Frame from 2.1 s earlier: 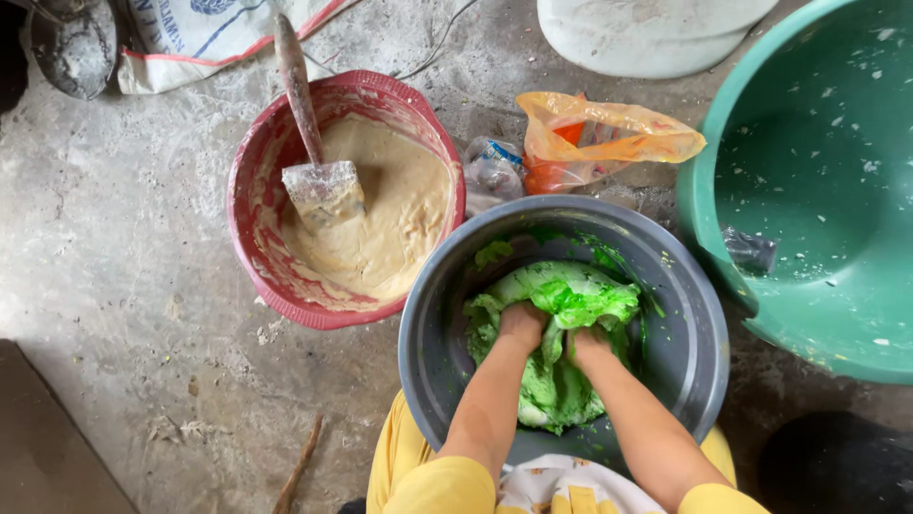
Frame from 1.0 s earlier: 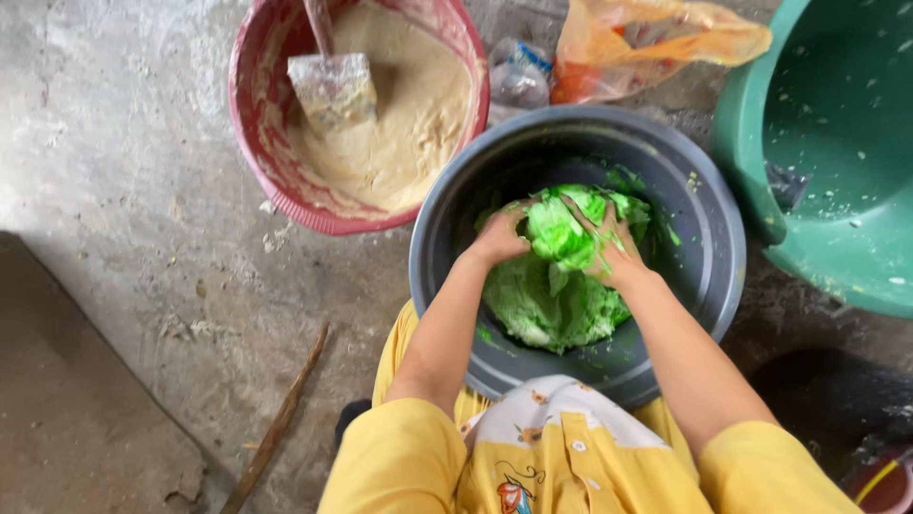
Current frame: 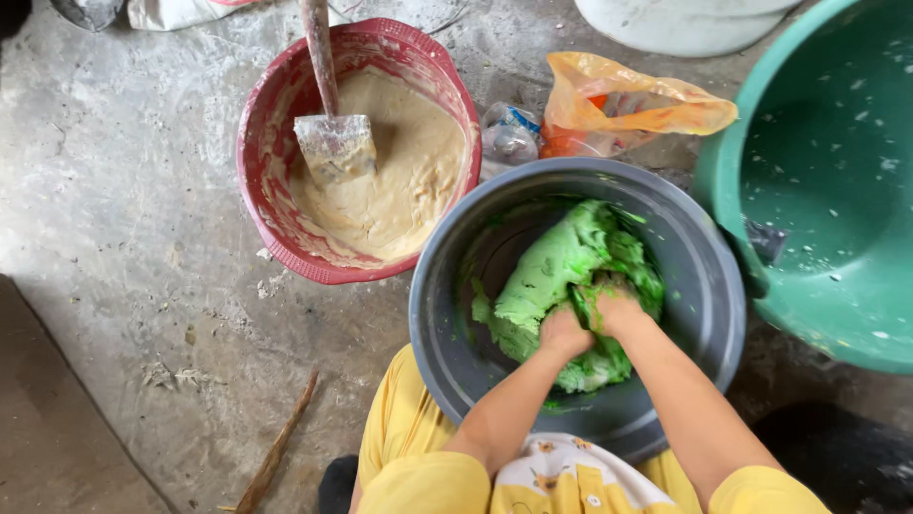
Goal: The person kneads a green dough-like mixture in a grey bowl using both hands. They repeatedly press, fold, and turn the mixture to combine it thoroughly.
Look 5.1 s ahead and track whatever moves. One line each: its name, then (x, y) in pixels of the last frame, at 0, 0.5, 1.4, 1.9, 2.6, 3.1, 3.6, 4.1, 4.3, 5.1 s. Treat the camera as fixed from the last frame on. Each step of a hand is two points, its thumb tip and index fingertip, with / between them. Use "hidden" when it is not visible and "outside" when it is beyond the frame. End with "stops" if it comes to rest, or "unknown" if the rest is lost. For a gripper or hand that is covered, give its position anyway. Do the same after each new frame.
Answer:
green dough: (568, 290) (561, 307) (549, 333) (557, 304) (566, 308) (534, 315) (544, 308) (544, 319) stops
left hand: (593, 329)/(581, 313) (572, 228)/(538, 198) (542, 384)/(541, 383) (545, 350)/(551, 321) (586, 239)/(567, 236) (528, 355)/(519, 311) (533, 297)/(526, 263) (313, 324)/(306, 296) (241, 357)/(226, 331) (323, 364)/(307, 330)
right hand: (594, 322)/(580, 280) (640, 293)/(631, 294) (558, 402)/(564, 377) (564, 345)/(574, 315) (621, 278)/(619, 268) (574, 338)/(563, 314) (572, 338)/(573, 314) outside (880, 450)/(887, 472) outside

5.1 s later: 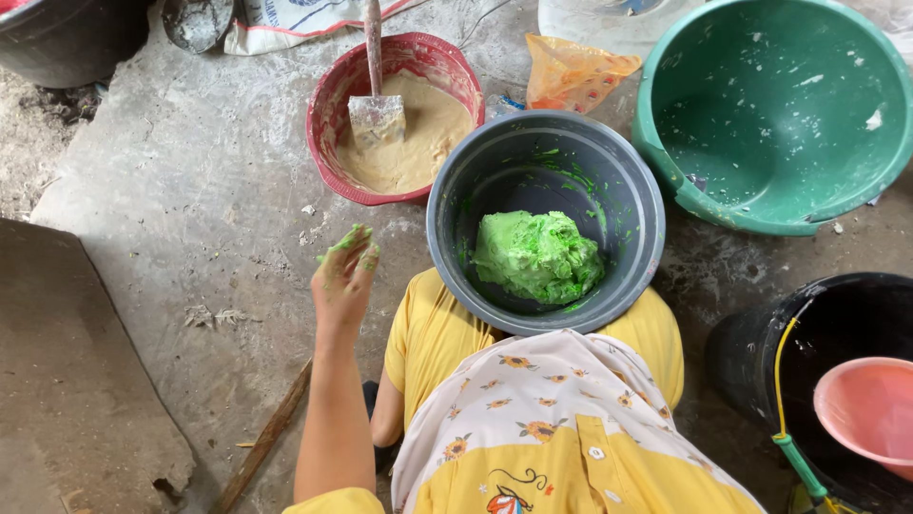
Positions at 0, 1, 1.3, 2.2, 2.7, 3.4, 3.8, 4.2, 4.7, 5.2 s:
green dough: (538, 257) (542, 259) (541, 260) (548, 261) (540, 276) (527, 262) (539, 273) (524, 278) (540, 282) (545, 291)
pink plastic water dipper: (870, 411) (592, 185) (588, 180) (861, 382) hidden hidden hidden hidden hidden hidden
left hand: (372, 252)/(360, 231) (568, 223)/(565, 223) (565, 216)/(560, 215) (533, 282)/(540, 264) (520, 281)/(515, 271) (501, 257)/(483, 233) (479, 242)/(461, 257) (476, 235)/(470, 238) (542, 341)/(537, 320) (548, 294)/(551, 289)
right hand: (854, 384)/(875, 396) (626, 187)/(626, 178) (622, 181)/(621, 174) (829, 352)/(870, 352) (553, 298)/(528, 267) (536, 250)/(531, 218) (605, 221)/(597, 221) (502, 202)/(510, 196) (565, 342)/(568, 309) (561, 292)/(566, 284)

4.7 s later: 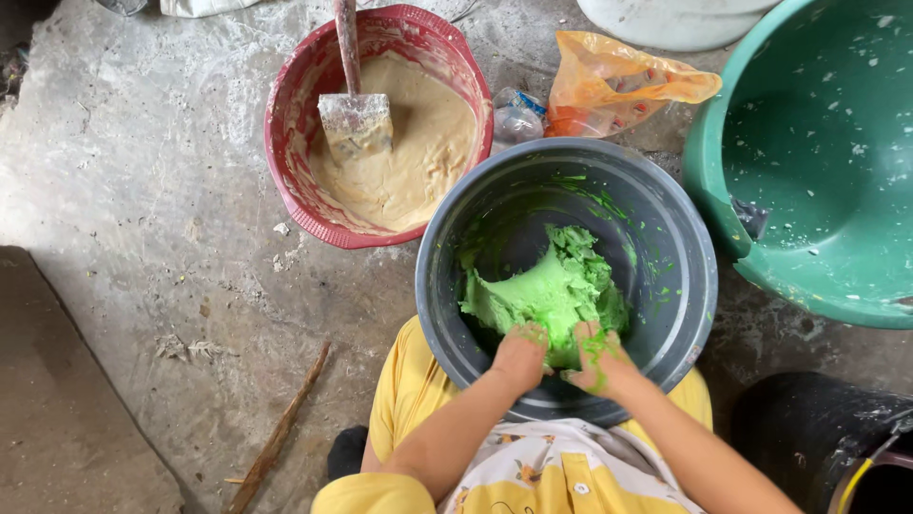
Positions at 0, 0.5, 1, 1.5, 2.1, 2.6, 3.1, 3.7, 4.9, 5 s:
green dough: (549, 297) (554, 297) (555, 287) (548, 295) (536, 308) (535, 284) (543, 280) (544, 289) (543, 301) (544, 299)
left hand: (548, 370)/(544, 344) (558, 307)/(561, 300) (530, 307)/(537, 269) (576, 214)/(550, 208) (507, 342)/(506, 341) (512, 309)/(508, 300) (505, 257)/(459, 263) (497, 249)/(460, 246) (518, 291)/(520, 289) (518, 273)/(519, 271)
right hand: (573, 370)/(580, 331) (572, 304)/(578, 293) (628, 319)/(626, 315) (618, 248)/(609, 250) (538, 342)/(526, 327) (521, 261)/(523, 236) (571, 273)/(601, 266) (553, 229)/(557, 199) (539, 302)/(540, 290) (531, 297)/(537, 281)

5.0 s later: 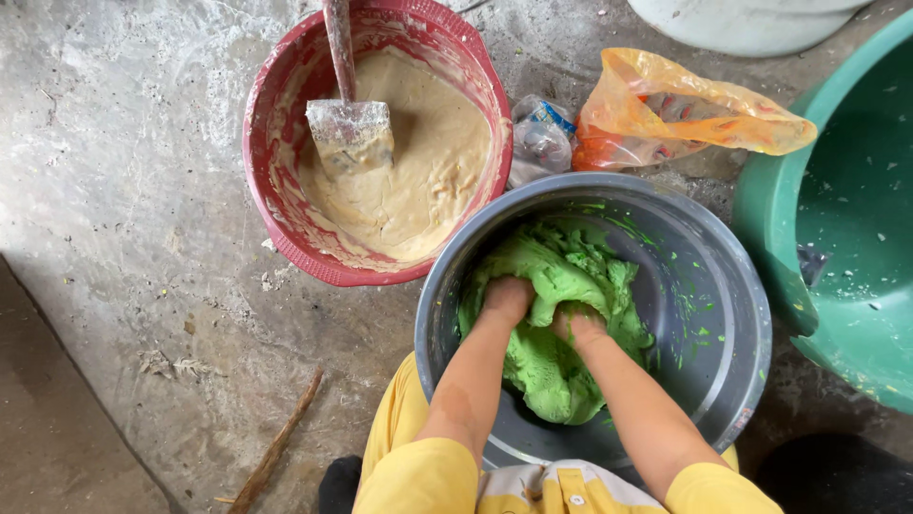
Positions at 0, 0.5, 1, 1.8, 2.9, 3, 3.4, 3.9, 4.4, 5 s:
green dough: (556, 317) (554, 316) (554, 313) (551, 327) (582, 313) (584, 314) (581, 322) (566, 339) (551, 311) (562, 326)
left hand: (530, 288)/(531, 284) (509, 269)/(464, 270) (539, 253)/(503, 217) (543, 360)/(543, 359) (567, 217)/(546, 203) (579, 210)/(561, 196) (596, 263)/(578, 237) (492, 332)/(490, 321) (482, 296)/(487, 285) (480, 324)/(488, 311)
right hand: (543, 315)/(550, 296) (544, 291)/(607, 238) (558, 225)/(580, 214) (570, 360)/(592, 331) (678, 313)/(656, 304) (678, 295)/(658, 288) (630, 246)/(618, 243) (524, 354)/(532, 323) (549, 299)/(539, 271) (544, 225)/(545, 219)

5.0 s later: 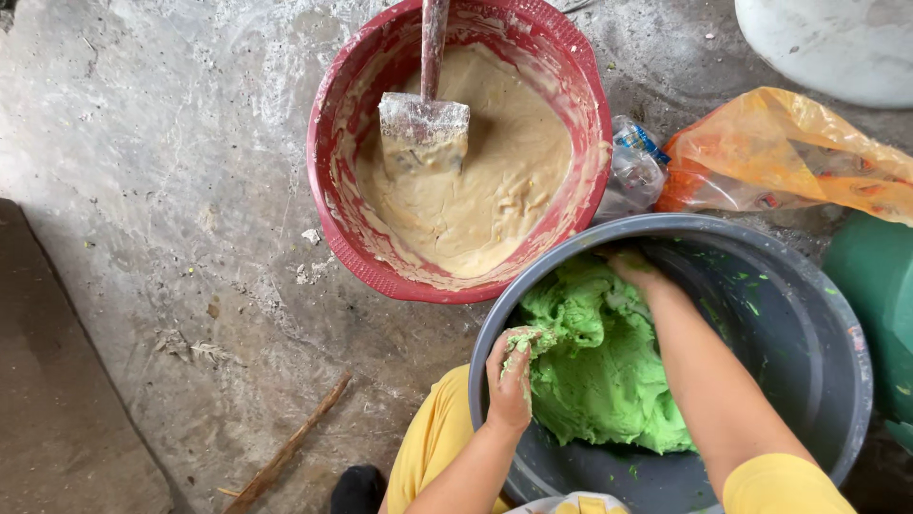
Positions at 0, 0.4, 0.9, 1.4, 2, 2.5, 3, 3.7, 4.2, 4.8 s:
green dough: (602, 357) (602, 362) (620, 374) (619, 332) (621, 344) (610, 360) (593, 367) (612, 354) (597, 364) (601, 380)
left hand: (523, 347)/(531, 334) (511, 328)/(524, 316) (519, 307)/(532, 299) (526, 329)/(531, 323) (569, 237)/(555, 231) (609, 320)/(599, 294) (563, 404)/(565, 395) (559, 335)/(499, 328) (557, 332)/(529, 285) (558, 390)/(563, 340)
right hand: (589, 246)/(588, 238) (506, 358)/(496, 333) (610, 453)/(603, 414) (628, 341)/(621, 307) (720, 354)/(700, 339) (641, 298)/(647, 274) (591, 404)/(582, 374) (698, 389)/(675, 367) (629, 302)/(667, 269) (600, 438)/(608, 376)

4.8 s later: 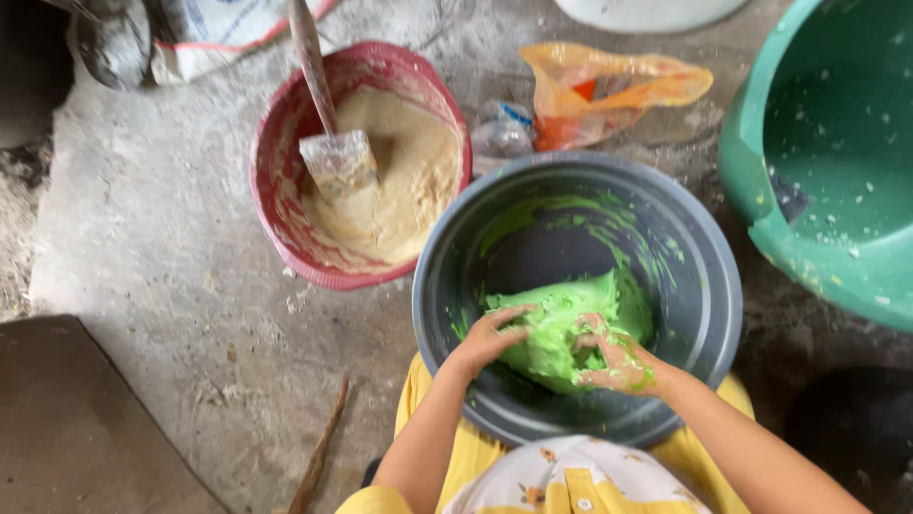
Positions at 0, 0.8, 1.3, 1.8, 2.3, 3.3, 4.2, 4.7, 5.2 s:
green dough: (568, 328) (564, 305) (574, 303) (571, 300) (588, 323) (590, 309) (587, 317) (600, 289) (591, 304)
grey plastic bowl: (576, 303) (576, 303) (587, 300) (561, 296) (528, 258) (546, 291) (540, 257) (544, 295) (554, 283)
left hand: (530, 347)/(527, 304) (549, 330)/(535, 272) (511, 318)/(496, 293) (483, 272)/(484, 244) (452, 298)/(462, 270) (455, 313)/(465, 286) (455, 331)/(459, 305) (463, 297)/(459, 277) (460, 311)/(457, 289)
right hand: (580, 381)/(574, 324) (557, 295)/(547, 259) (512, 293)/(501, 254) (657, 247)/(661, 228) (560, 216)/(561, 212) (579, 334)/(572, 320) (489, 267)/(487, 253) (581, 387)/(570, 371) (586, 301)/(568, 296)

